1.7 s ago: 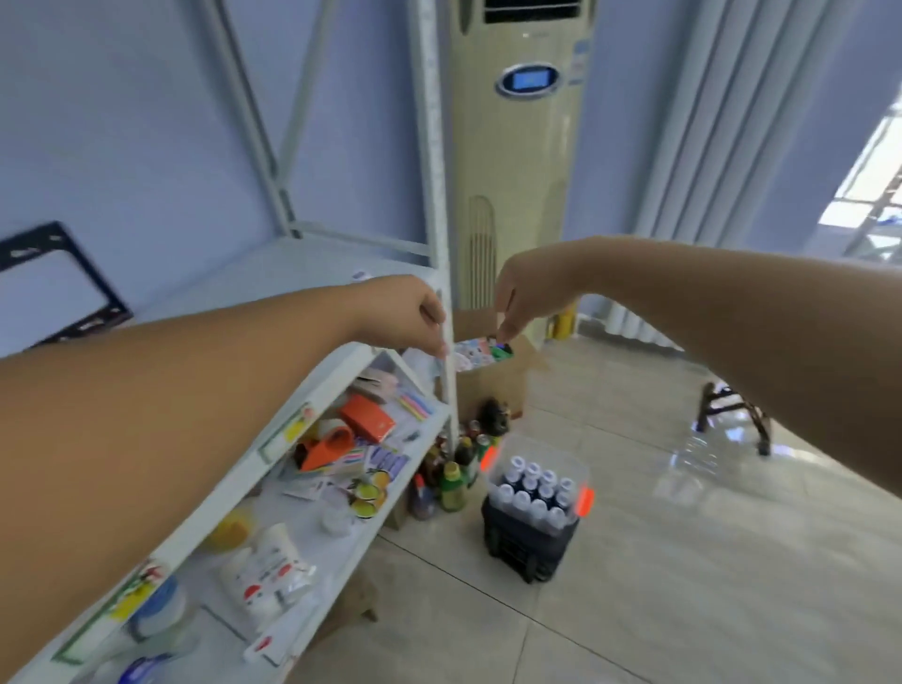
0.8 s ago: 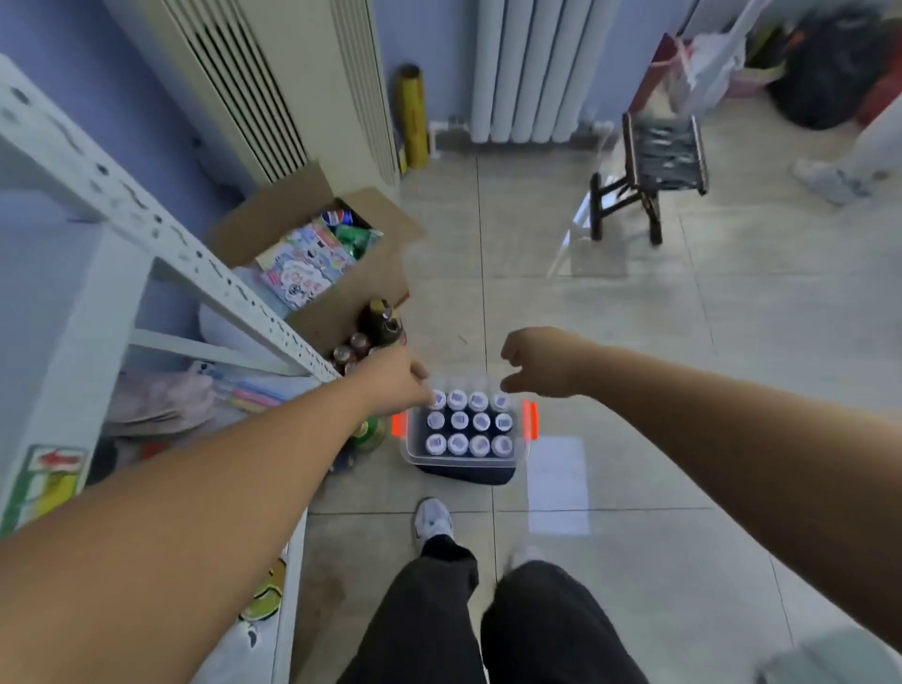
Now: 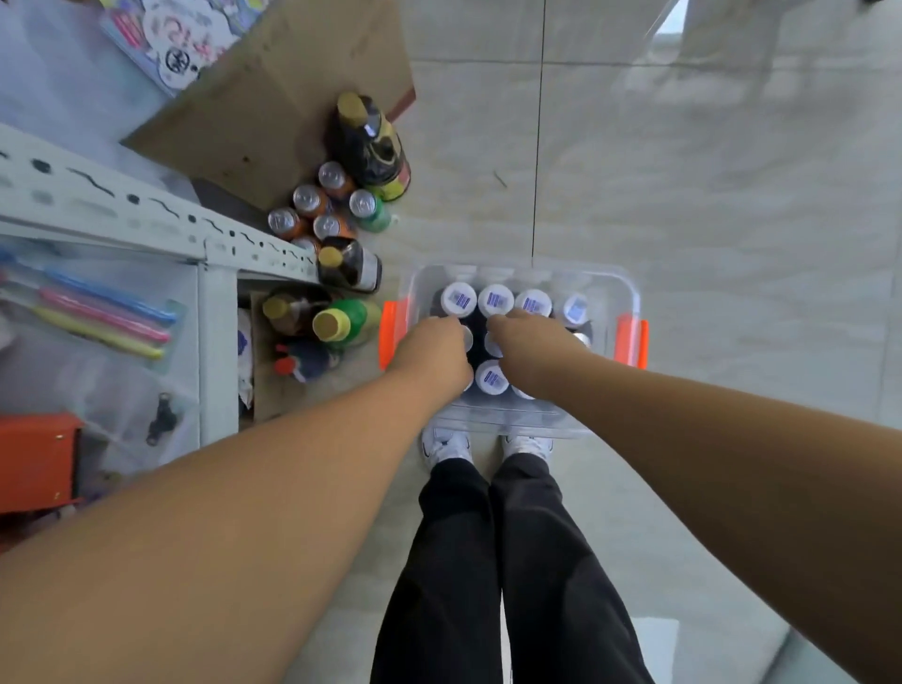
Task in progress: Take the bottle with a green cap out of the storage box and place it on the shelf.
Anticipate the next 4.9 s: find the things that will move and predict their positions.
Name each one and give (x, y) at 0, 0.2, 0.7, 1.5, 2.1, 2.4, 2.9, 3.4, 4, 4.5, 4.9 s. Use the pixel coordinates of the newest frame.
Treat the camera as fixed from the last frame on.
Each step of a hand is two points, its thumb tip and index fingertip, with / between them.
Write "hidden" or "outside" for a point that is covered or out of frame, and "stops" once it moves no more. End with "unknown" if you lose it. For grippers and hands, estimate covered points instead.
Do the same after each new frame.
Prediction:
left hand: (453, 362)/(457, 356) (450, 356)/(458, 341) (461, 342)/(461, 334) unknown

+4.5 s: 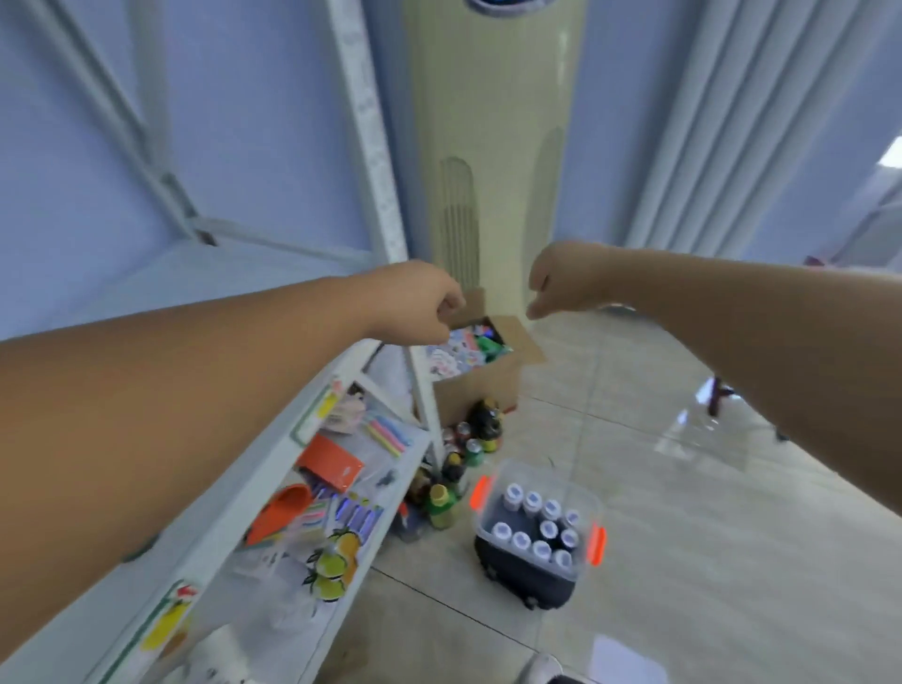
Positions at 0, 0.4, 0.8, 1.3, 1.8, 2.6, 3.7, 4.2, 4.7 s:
dark bottle with green label and silver cap: (548, 532) (548, 532) (548, 532) (548, 532) (548, 530) (575, 405) (104, 154) outside outside
dark bottle with green label and silver cap: (569, 540) (569, 540) (569, 540) (569, 540) (560, 536) (602, 408) (231, 100) outside outside
left hand: (443, 325)/(457, 304) (557, 427)/(553, 415) (544, 489)/(534, 480) (545, 528)/(541, 523) (547, 531)/(544, 527) (580, 407)/(572, 406) (110, 111)/(118, 117) outside outside
right hand: (526, 312)/(551, 301) (632, 436)/(648, 431) (587, 508)/(604, 509) (561, 536)/(566, 531) (565, 539)/(562, 533) (607, 412)/(614, 410) (243, 61)/(253, 55) outside outside

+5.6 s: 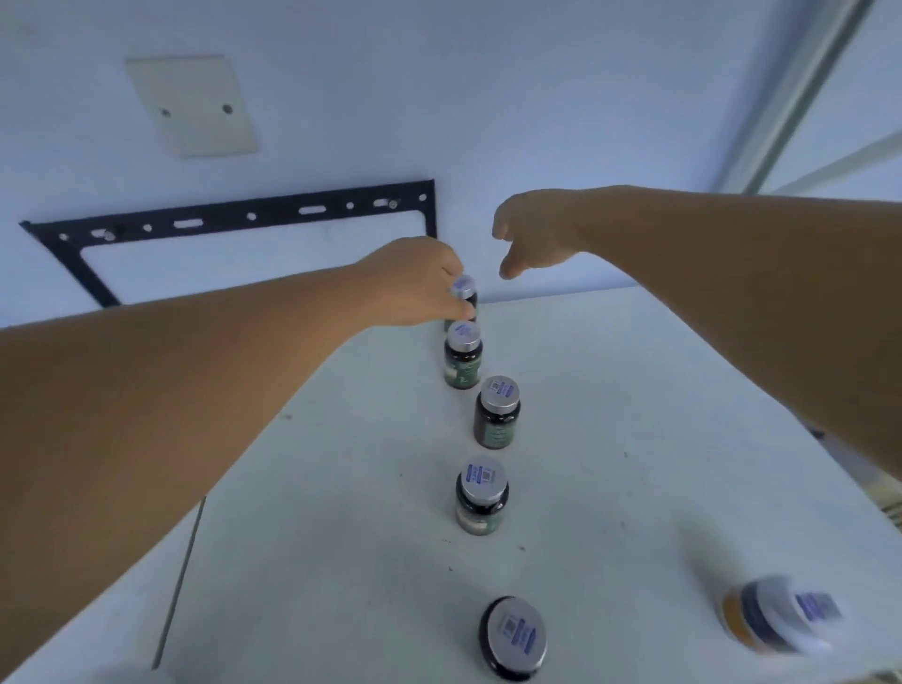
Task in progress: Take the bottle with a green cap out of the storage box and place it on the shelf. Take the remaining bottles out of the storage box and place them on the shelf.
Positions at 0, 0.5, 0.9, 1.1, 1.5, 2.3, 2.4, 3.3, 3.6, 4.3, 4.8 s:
left hand: (470, 313)/(450, 293) outside outside outside outside outside outside outside unknown
right hand: (500, 273)/(511, 245) outside unknown

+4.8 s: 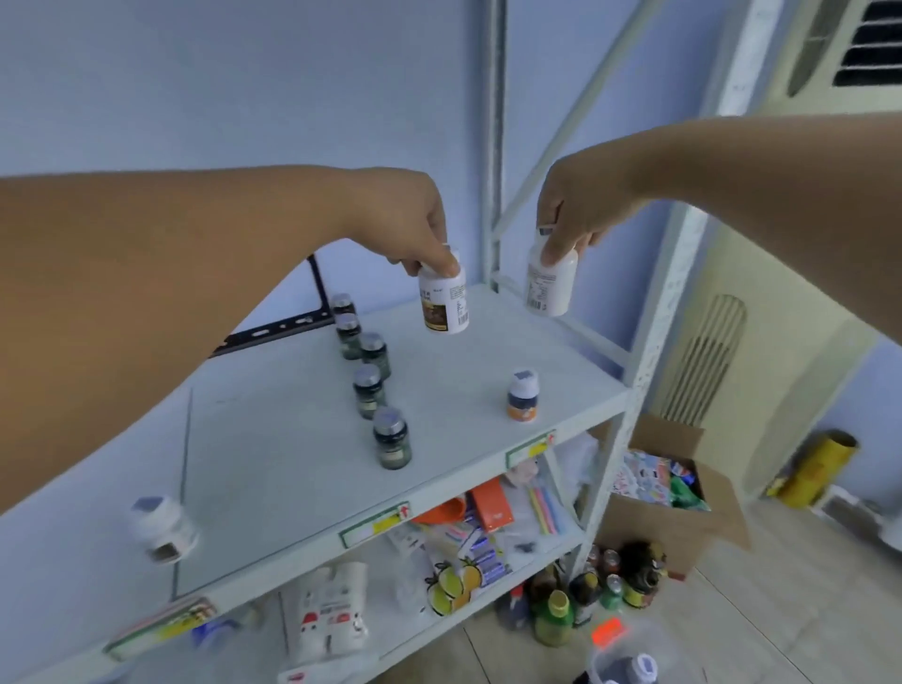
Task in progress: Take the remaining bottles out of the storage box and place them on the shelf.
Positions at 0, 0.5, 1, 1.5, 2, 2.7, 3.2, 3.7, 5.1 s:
white bottle with brown label: (444, 295) (169, 391) (162, 470) stops
white bottle with brown label: (551, 274) (245, 339) (174, 420) (166, 430) stops
white bottle with brown label: (641, 668) (641, 668) (641, 668) (641, 668) (641, 668) (641, 668) (641, 668) hidden (798, 617)
white bottle with brown label: outside outside outside outside outside outside outside outside (820, 677)
left hand: (455, 268)/(434, 265) (172, 370)/(165, 363) (163, 459)/(160, 444) (151, 427)/(132, 428) (335, 341)/(342, 328) (719, 533)/(718, 520) (707, 644)/(695, 631) (656, 676)/(661, 671) (813, 630)/(802, 621)
right hand: (545, 257)/(556, 249) (231, 335)/(246, 316) (164, 423)/(162, 407) (182, 412)/(167, 383) (369, 312)/(372, 298) (863, 590)/(862, 585) outside outside (819, 660)/(848, 682)

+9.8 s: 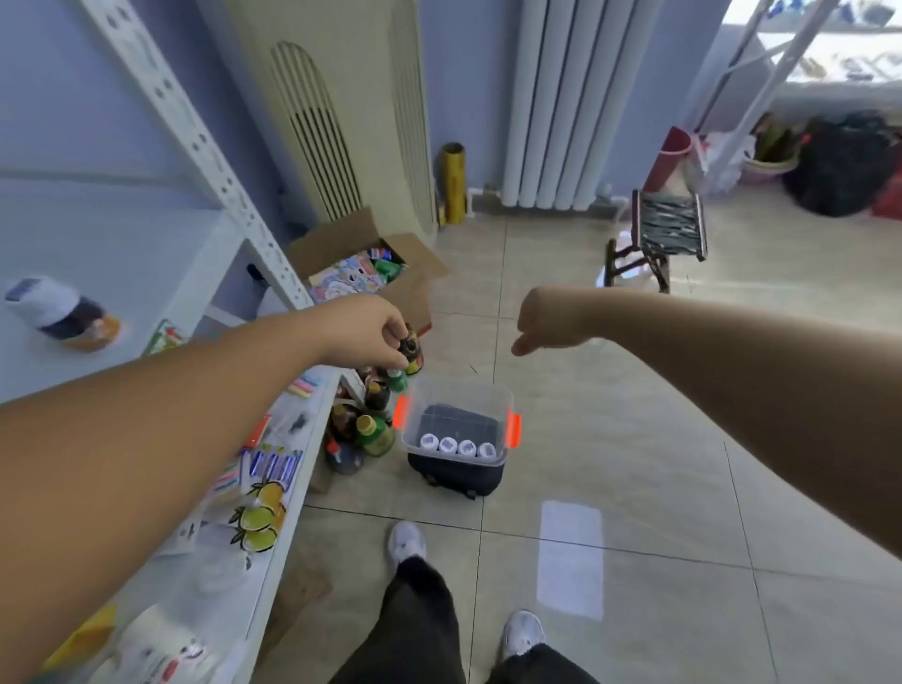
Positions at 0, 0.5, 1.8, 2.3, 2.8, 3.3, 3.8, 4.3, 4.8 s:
white bottle with blue and orange label: (448, 446) (448, 446) (454, 424) (438, 247) outside outside outside outside outside
white bottle with blue and orange label: (467, 450) (467, 450) (468, 431) (468, 258) outside outside outside outside outside
left hand: (409, 366)/(403, 340) (443, 393)/(437, 387) (461, 429)/(451, 425) (452, 235)/(435, 241) outside outside outside outside outside
right hand: (511, 348)/(549, 340) (484, 393)/(498, 388) (466, 430)/(473, 432) (461, 250)/(482, 251) outside outside outside outside outside

